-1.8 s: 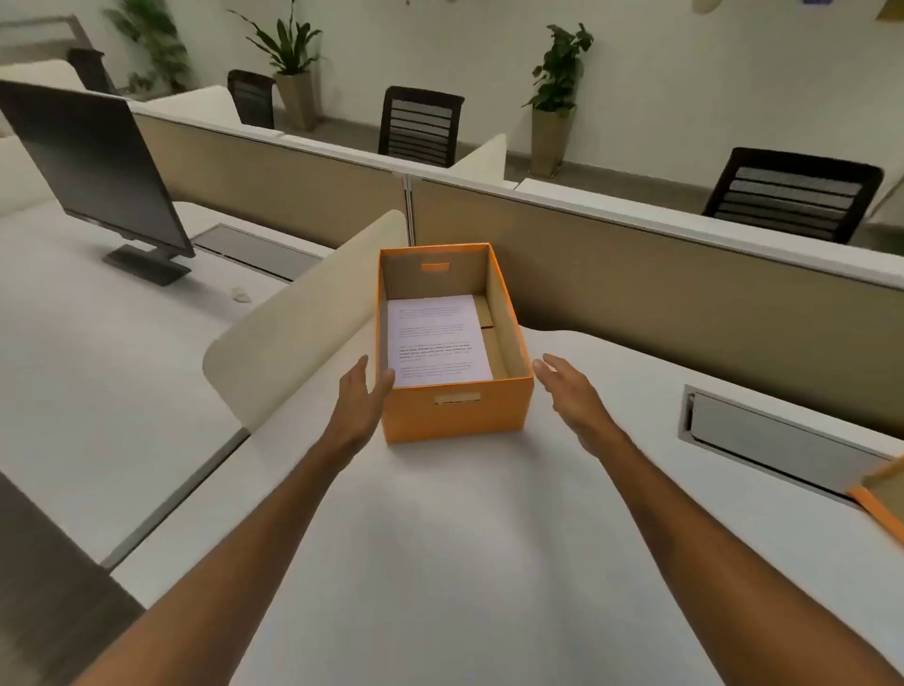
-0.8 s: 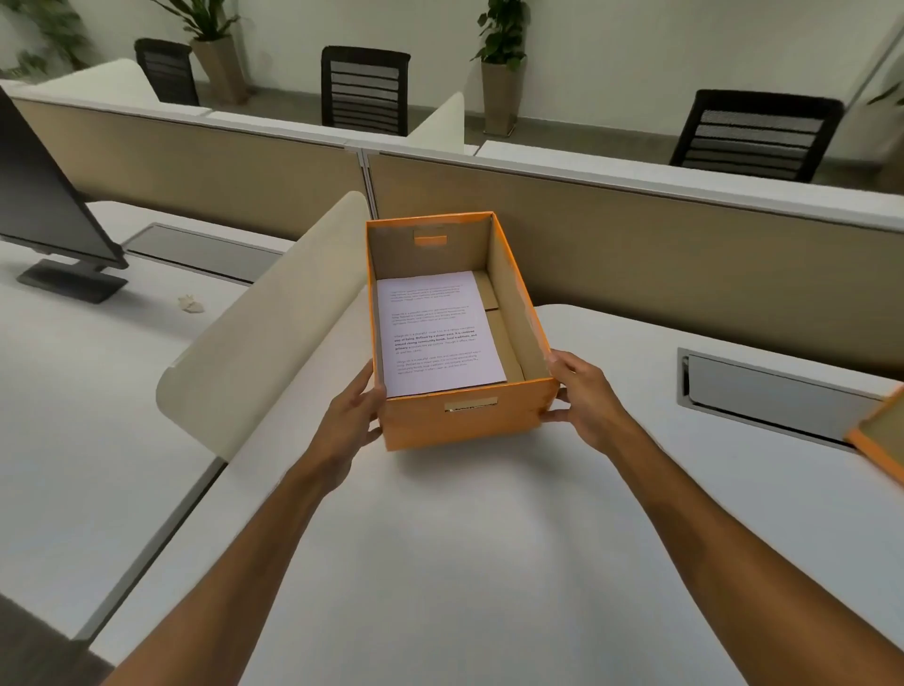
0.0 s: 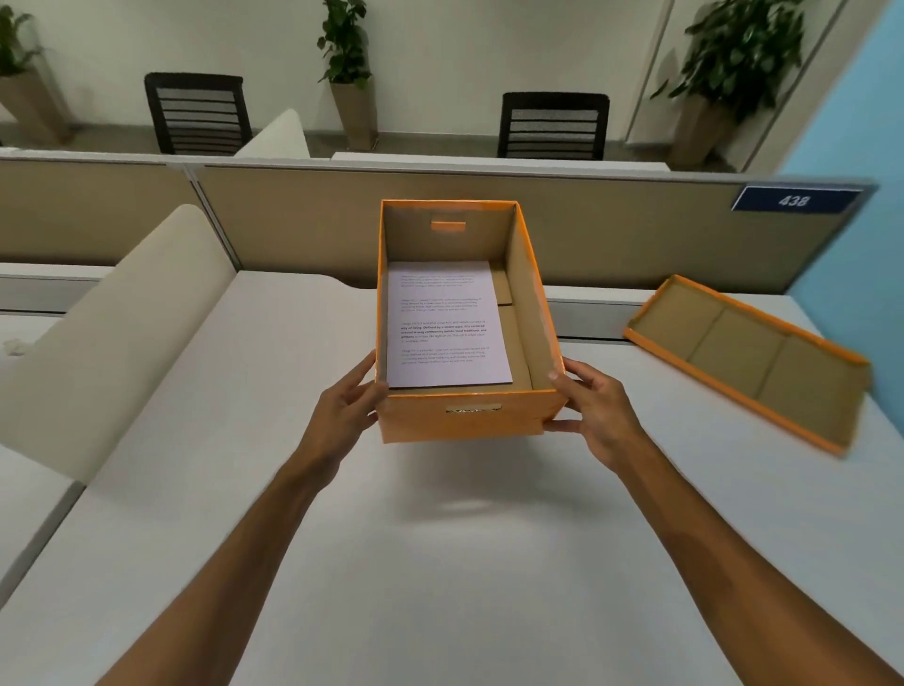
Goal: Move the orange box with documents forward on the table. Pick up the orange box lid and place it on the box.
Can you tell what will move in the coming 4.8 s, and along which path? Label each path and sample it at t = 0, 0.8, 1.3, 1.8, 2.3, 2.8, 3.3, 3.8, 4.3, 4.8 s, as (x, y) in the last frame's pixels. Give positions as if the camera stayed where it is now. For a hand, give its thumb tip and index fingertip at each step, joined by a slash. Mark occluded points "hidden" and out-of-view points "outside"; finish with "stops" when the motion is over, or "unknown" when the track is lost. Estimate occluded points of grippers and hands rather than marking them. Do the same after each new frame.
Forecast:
orange cardboard box with documents: (462, 325) (560, 439) (563, 497) (561, 499) (508, 479) stops
orange box lid: (749, 361) (749, 361) (749, 361) (749, 361) (749, 361) (749, 361) (749, 361) (749, 361) (743, 351) (765, 335)
left hand: (387, 378)/(378, 348) (503, 542)/(490, 491) (494, 626)/(480, 569) (500, 635)/(480, 577) (715, 620)/(697, 560) outside/(889, 502) (846, 446)/(816, 419) (792, 423)/(745, 410) (785, 401)/(776, 396) (827, 387)/(785, 372)
right hand: (552, 372)/(554, 357) (707, 544)/(697, 513) (715, 645)/(706, 605) (730, 652)/(718, 614) (817, 621)/(801, 591) outside outside (865, 432)/(862, 426) (851, 425)/(850, 416) outside

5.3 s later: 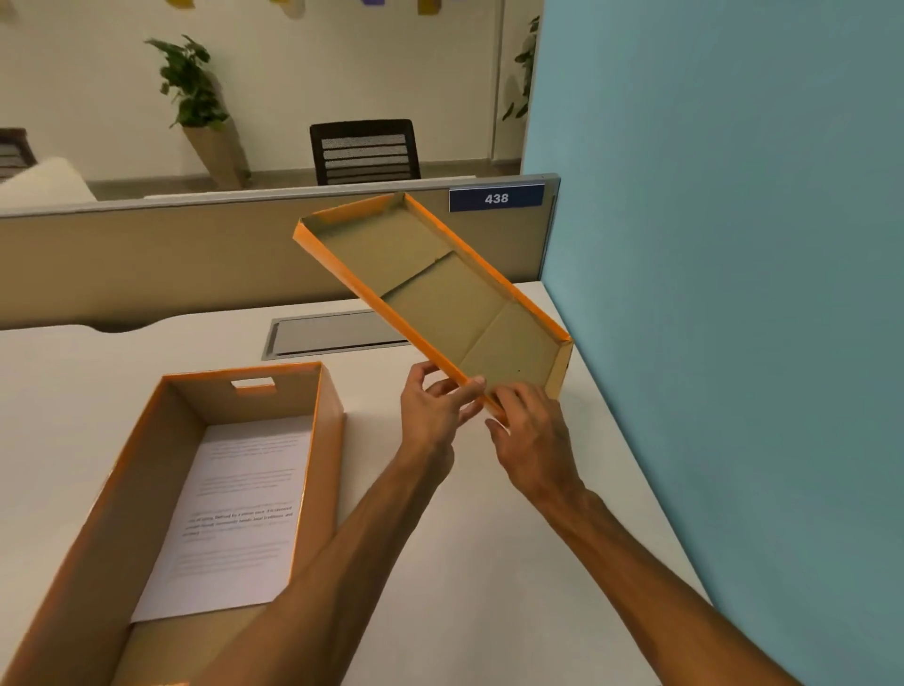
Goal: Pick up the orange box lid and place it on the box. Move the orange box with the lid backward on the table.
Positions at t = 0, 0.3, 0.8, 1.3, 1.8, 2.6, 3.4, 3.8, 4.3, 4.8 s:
orange box lid: (438, 300) (427, 301) (489, 329) (365, 374) (225, 445) (222, 497) (244, 495) (255, 506) (263, 520) (264, 516)
left hand: (482, 378)/(452, 362) (497, 392)/(459, 367) (412, 442)/(391, 424) (196, 479)/(222, 466) outside/(30, 535) (14, 622)/(41, 607) (72, 495)/(89, 476) (108, 429)/(125, 418) (136, 410)/(148, 411) (126, 408)/(141, 412)
right hand: (482, 427)/(494, 398) (487, 437)/(503, 407) (558, 443)/(572, 405) (415, 477)/(439, 428) (257, 535)/(293, 507) (259, 599)/(292, 569) (276, 465)/(309, 427) (287, 393)/(315, 365) (295, 383)/(322, 360) (292, 387)/(320, 362)

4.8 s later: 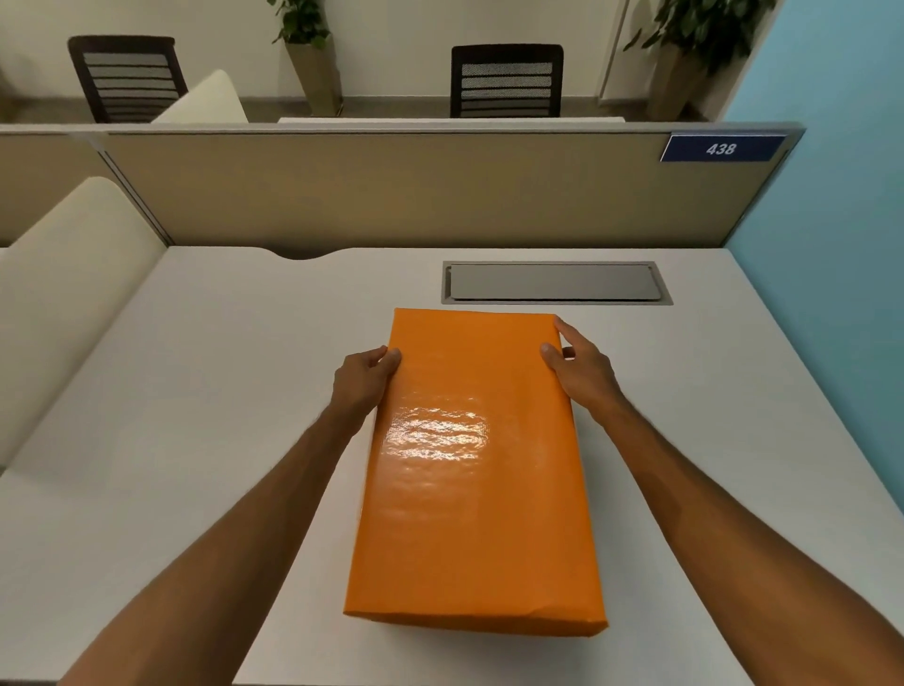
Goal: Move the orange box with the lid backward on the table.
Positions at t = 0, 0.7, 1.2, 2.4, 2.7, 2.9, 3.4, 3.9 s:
orange cardboard box with documents: (472, 639) (472, 639) (476, 647) (260, 486) (160, 438) (124, 417) (102, 391) (102, 386)
orange box lid: (476, 460) (478, 465) (477, 472) (269, 346) (176, 314) (141, 300) (127, 286) (125, 281)
left hand: (396, 346)/(390, 349) (382, 428)/(379, 409) (381, 510)/(363, 475) (183, 391)/(176, 368) (91, 351)/(86, 333) (58, 338)/(55, 323) (43, 318)/(51, 303) (37, 304)/(37, 294)
right hand: (544, 343)/(561, 319) (576, 450)/(580, 430) (580, 528)/(586, 488) (349, 386)/(376, 358) (245, 344)/(277, 324) (200, 330)/(236, 312) (167, 317)/(203, 302) (175, 310)/(214, 299)

